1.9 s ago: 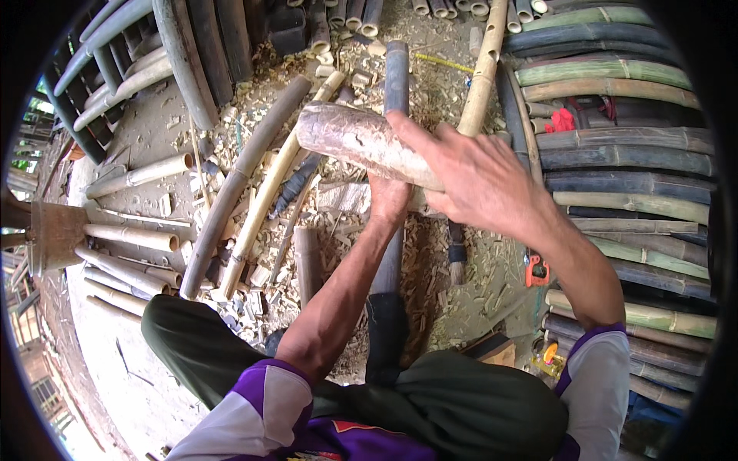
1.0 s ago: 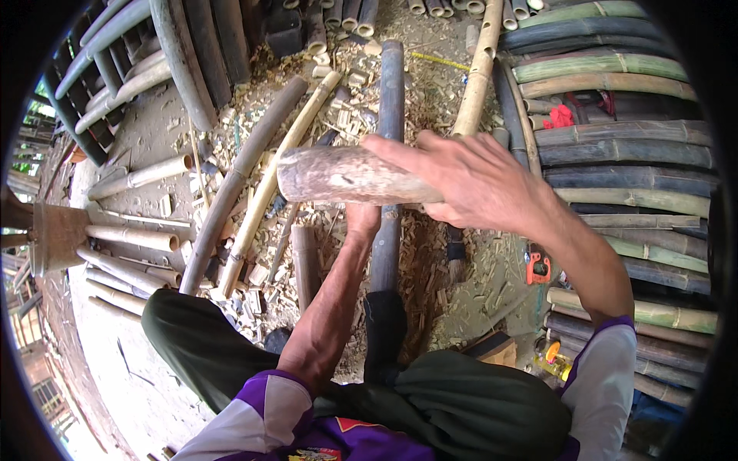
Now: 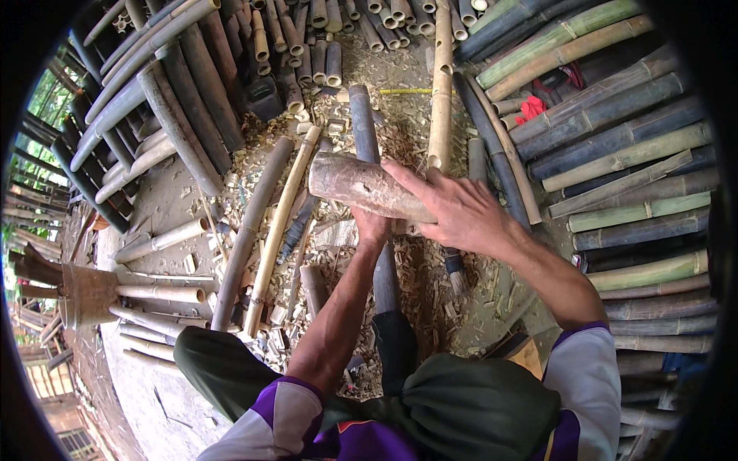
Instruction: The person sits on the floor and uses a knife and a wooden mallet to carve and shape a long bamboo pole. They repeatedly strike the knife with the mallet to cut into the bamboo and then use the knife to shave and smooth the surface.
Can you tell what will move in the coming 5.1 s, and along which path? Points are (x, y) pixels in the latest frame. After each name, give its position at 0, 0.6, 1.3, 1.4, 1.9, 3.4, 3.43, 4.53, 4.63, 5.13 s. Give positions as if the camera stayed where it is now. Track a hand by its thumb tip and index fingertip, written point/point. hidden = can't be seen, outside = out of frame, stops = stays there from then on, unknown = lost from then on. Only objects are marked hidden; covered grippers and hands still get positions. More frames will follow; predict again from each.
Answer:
wooden mallet: (371, 189) (443, 202) (455, 224) (462, 240) (426, 276) stops
metal chisel: hidden (433, 218) (436, 220) (429, 224) (457, 240) (460, 226) stops
short bamboo piece with pale end: (314, 293) (314, 293) (314, 293) (314, 293) (314, 293) (373, 235) (379, 237) (374, 199) (389, 199) (380, 199)
left hand: (385, 183)/(375, 175) (436, 225)/(434, 221) (435, 221)/(429, 218) (444, 221)/(437, 216) (457, 283)/(481, 266) (379, 209)/(371, 192) (388, 209)/(377, 186) (401, 214)/(396, 183) (400, 216)/(394, 186) (386, 224)/(385, 190)
right hand: (433, 228)/(395, 167) (450, 243)/(475, 190) (455, 265)/(487, 231) (457, 264)/(488, 243) (467, 255)/(454, 247) (379, 275)/(376, 254) (382, 271)/(382, 248) (350, 161)/(348, 136) (358, 149)/(356, 123) (343, 120)/(344, 93)

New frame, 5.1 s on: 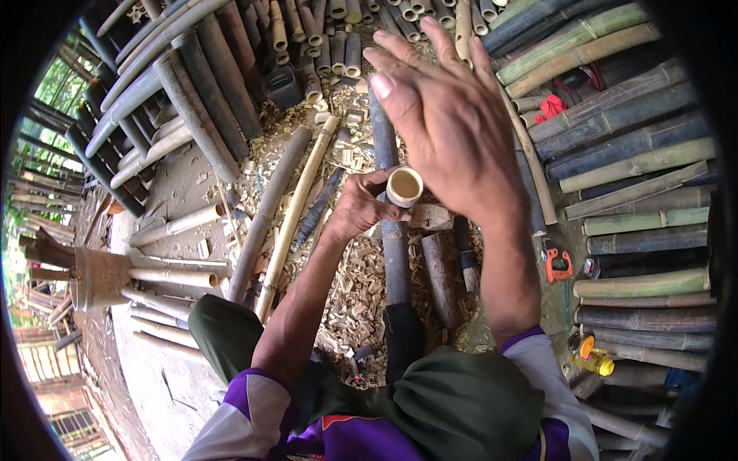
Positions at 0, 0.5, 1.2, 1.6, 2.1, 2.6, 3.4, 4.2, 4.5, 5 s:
long dark bamboo pole: (394, 240) (394, 240) (394, 240) (394, 240) (394, 240) (394, 240) (386, 213) (385, 169) (385, 150) (390, 175)
short bamboo piece with pale end: (402, 190) (404, 190) (429, 144) (283, 206) (282, 215) stops
left hand: (407, 216)/(408, 182) (426, 205)/(411, 177) (435, 182)/(409, 137) (301, 208)/(280, 189) (369, 231)/(370, 212) (372, 234)/(376, 215) (366, 234)/(370, 209) (370, 227)/(371, 209) stops
right hand: (370, 108)/(371, 81) (409, 156)/(390, 185) (465, 86)/(429, 104) (382, 202)/(376, 201) (424, 305)/(424, 302) (423, 355)/(434, 356) (401, 332)/(437, 311) (396, 249)/(426, 235) (395, 223)/(427, 204) (399, 357)/(429, 338)

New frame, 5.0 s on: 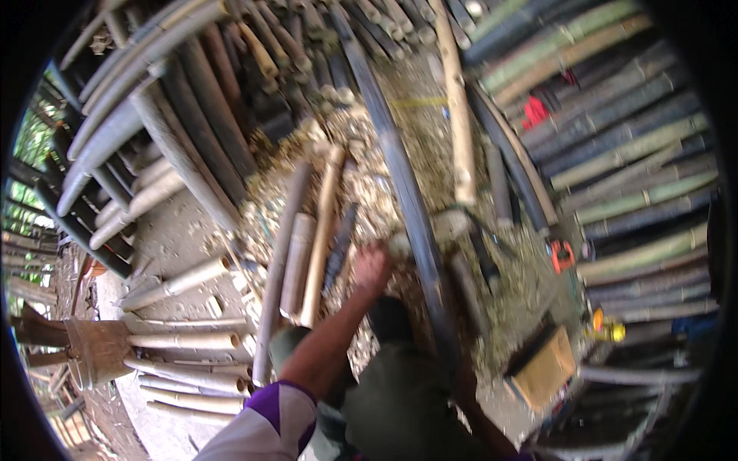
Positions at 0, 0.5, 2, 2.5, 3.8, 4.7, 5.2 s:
long dark bamboo pole: (409, 207) (418, 218) (403, 171) (409, 182) (401, 163) (406, 171) (409, 177)
knife with black wrapped handle: (341, 244) (341, 244) (341, 244) (341, 244) (340, 248) (466, 196) (520, 214)
left hand: (391, 262)/(385, 244) (391, 265)/(387, 239) (393, 265)/(383, 239) (382, 262)/(382, 238) (343, 278)/(322, 267) (442, 268)/(435, 252) (442, 280)/(438, 263)
right hand: (438, 375)/(462, 350) (436, 358)/(458, 340) (411, 274)/(420, 262) (413, 270)/(423, 258) (423, 270)/(435, 255) (464, 218)/(467, 206) (500, 218)/(508, 220)

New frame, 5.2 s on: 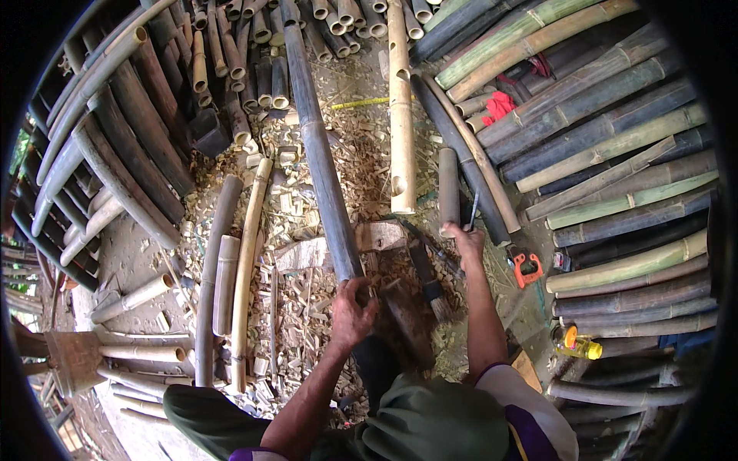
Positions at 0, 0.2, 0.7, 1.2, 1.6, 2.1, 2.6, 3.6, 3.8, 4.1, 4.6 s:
long dark bamboo pole: (326, 190) (326, 191) (332, 209) stops
short brown bamboo piece: (450, 191) (446, 193) (391, 225) (348, 239) (335, 245) (349, 253) (342, 251) (417, 298) (429, 302) (381, 270) (372, 262)
knife with black wrapped handle: (470, 221) (471, 239) (455, 248) (411, 281) (420, 274) (410, 285) (430, 286) (433, 239) (424, 247) (367, 223) (363, 237)
left hand: (370, 301)/(366, 282) (371, 297)/(367, 275) (386, 245)/(382, 193) (362, 230)/(358, 220) (347, 233)/(345, 219) (370, 237)/(352, 223) (351, 237)/(340, 222) (470, 311)/(456, 262) (475, 328)/(475, 277) (436, 291)/(419, 236) (423, 284)/(410, 230)
right hand: (447, 227)/(458, 229) (454, 231)/(455, 238) (461, 244)/(418, 260) (413, 276)/(384, 287) (412, 282)/(397, 282) (423, 275)/(389, 303) (404, 300)/(407, 280) (415, 295)/(415, 292) (402, 289)/(406, 280) (388, 279)/(389, 266) (394, 269)/(390, 254)

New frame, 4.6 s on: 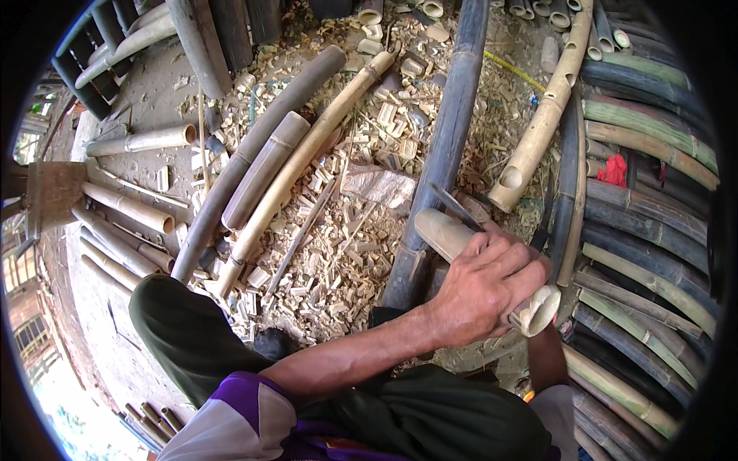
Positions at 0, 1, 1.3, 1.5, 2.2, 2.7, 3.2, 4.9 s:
wooden mallet: (439, 302) (439, 302) (439, 302) (439, 302) (439, 302) (439, 302) (437, 306) (544, 185)
long dark bamboo pole: (449, 144) (449, 144) (449, 144) (449, 144) (455, 142) (467, 146) (516, 220) (516, 220)
short brown bamboo piece: (484, 269) (492, 282) (518, 268) (535, 258) (545, 276) stops
knife with black wrapped handle: (461, 212) (474, 305) (523, 284) (541, 276) (374, 168) (361, 172) (387, 127) (404, 186)
left hand: (508, 317)/(546, 271) (519, 207)/(501, 190) (488, 271)/(481, 245) (474, 302)/(479, 270) (387, 222)/(388, 211) (370, 219)/(368, 221) (362, 157)/(356, 150) (382, 194)/(359, 175)
right hand: (473, 267)/(475, 247) (451, 319)/(465, 286) (493, 290)/(494, 293) (521, 277)/(517, 273) (391, 243)/(419, 228) (391, 241)/(422, 230) (435, 302)/(465, 287) (494, 256)/(519, 221)

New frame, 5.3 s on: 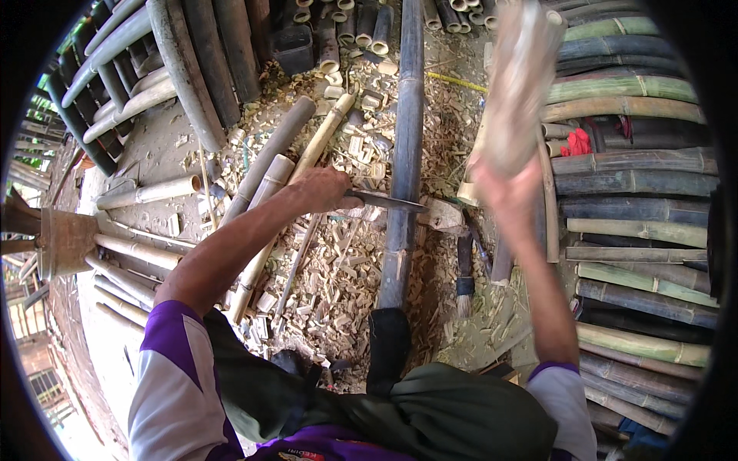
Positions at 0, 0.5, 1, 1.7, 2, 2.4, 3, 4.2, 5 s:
wooden mallet: (517, 92) (492, 126) (413, 202) (505, 236) (485, 234) (450, 227) (417, 267) (418, 251) (406, 293)
knife with black wrapped handle: (375, 199) (377, 202) (365, 202) (376, 221) (369, 251) (368, 248) (365, 245) (356, 238) (362, 238)
left hand: (356, 208)/(334, 198) (362, 212)/(337, 200) (362, 212)/(336, 202) (340, 219)/(331, 218) (332, 256)/(327, 243) (331, 246)/(323, 244) (331, 241)/(325, 242) (325, 242)/(321, 241) (336, 241)/(329, 232)
right hand: (465, 167)/(482, 136) (458, 199)/(472, 168) (441, 231)/(457, 195) (498, 276)/(492, 269) (483, 271)/(484, 262) (461, 279)/(470, 254) (452, 251)/(451, 250) (447, 231)/(439, 226) (449, 284)/(437, 256)

